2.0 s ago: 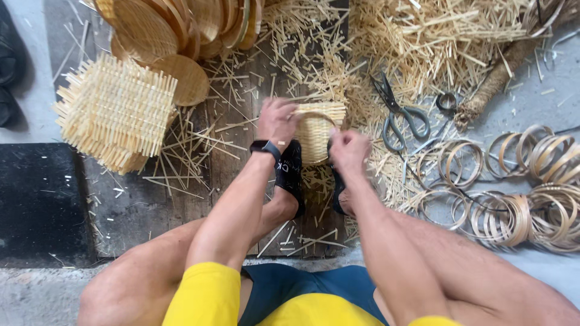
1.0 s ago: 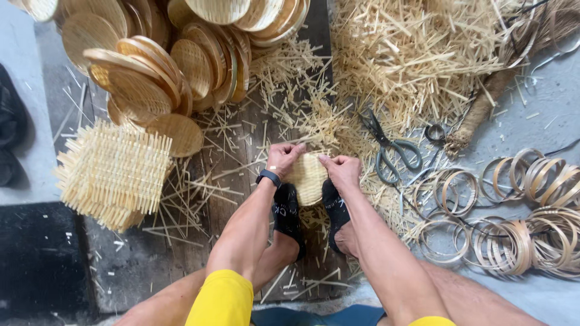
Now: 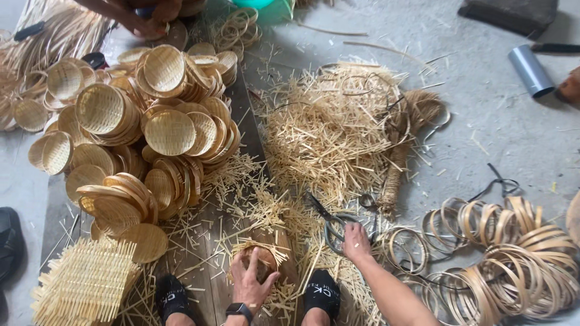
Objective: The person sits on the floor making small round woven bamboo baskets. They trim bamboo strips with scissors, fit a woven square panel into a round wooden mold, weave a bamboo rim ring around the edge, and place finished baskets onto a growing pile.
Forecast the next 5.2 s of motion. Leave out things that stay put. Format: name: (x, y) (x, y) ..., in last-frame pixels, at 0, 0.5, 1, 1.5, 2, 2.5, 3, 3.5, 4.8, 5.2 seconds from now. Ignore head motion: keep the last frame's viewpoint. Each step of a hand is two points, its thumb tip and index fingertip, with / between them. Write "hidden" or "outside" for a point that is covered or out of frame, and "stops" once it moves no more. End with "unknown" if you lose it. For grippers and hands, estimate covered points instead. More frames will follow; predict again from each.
large metal scissors: (332, 223) (333, 249) (308, 244) (308, 240) (311, 240) (308, 238) (309, 236) (305, 235) (301, 236) (300, 239)
woven bamboo basket panel: (258, 255) (265, 244) (264, 245) (272, 246) (267, 247) (268, 249) (267, 247) (268, 245) (266, 252) (264, 253)
left hand: (275, 274)/(254, 246) (275, 254)/(270, 231) (280, 262)/(261, 242) (279, 262)/(264, 236) (276, 267)/(274, 241) (276, 270)/(278, 249) (281, 259)/(259, 236) (275, 260)/(258, 236) (275, 271)/(274, 244) (274, 272)/(277, 250)
right hand: (339, 245)/(348, 226) (334, 269)/(342, 261) (319, 262)/(330, 245) (334, 243)/(336, 237) (332, 244)/(335, 238) (325, 244)/(332, 235) (324, 248)/(335, 232) (321, 247)/(332, 235) (327, 245)/(332, 238) (321, 245)/(329, 241)

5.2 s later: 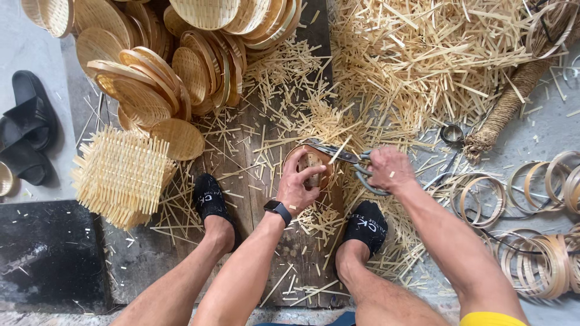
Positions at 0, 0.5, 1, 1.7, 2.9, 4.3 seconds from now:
large metal scissors: (351, 159) (393, 148) (398, 148) stops
woven bamboo basket panel: (308, 168) (310, 169) (326, 181) (319, 171) (326, 167) hidden
round wooden mold: hidden (322, 193) (322, 193) (315, 196) (307, 210) (300, 188)
small wooden block: (311, 169) (320, 183) (320, 183) (316, 176) (325, 186) hidden
left hand: (315, 189)/(324, 168) (302, 149)/(301, 144) (315, 163)/(314, 160) (303, 179)/(307, 177) (311, 153)/(320, 153) (181, 160)/(163, 147)
right hand: (369, 168)/(380, 165) (375, 169)/(393, 151) (336, 172)/(337, 172) (337, 176)/(335, 178) (330, 178)/(335, 172) (334, 167)/(333, 161)

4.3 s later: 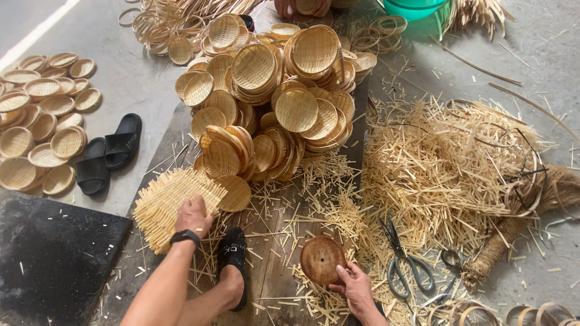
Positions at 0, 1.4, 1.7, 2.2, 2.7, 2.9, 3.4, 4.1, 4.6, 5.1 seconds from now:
square woven bamboo panel: (180, 203) (319, 256) stops
thin bamboo rim ring: hidden hidden hidden (461, 317) (454, 253) (396, 230) (332, 188) (349, 198) (349, 252) hidden
left hand: (211, 216)/(201, 201) (297, 253)/(291, 252) (297, 244)/(275, 227) (294, 231)/(273, 217) (356, 228)/(349, 211) (347, 203)/(363, 211) (286, 190)/(297, 194) (346, 229)/(348, 214) (333, 212)/(334, 214) (322, 192)/(325, 233)
right hand: (340, 266)/(339, 260) (338, 259)/(341, 255) (427, 296)/(453, 298) (461, 307)/(474, 317) (488, 263)/(466, 275) (454, 219)/(438, 235) (385, 199)/(379, 185) (358, 199)/(350, 200) (345, 212)/(348, 205) (335, 231)/(335, 231)

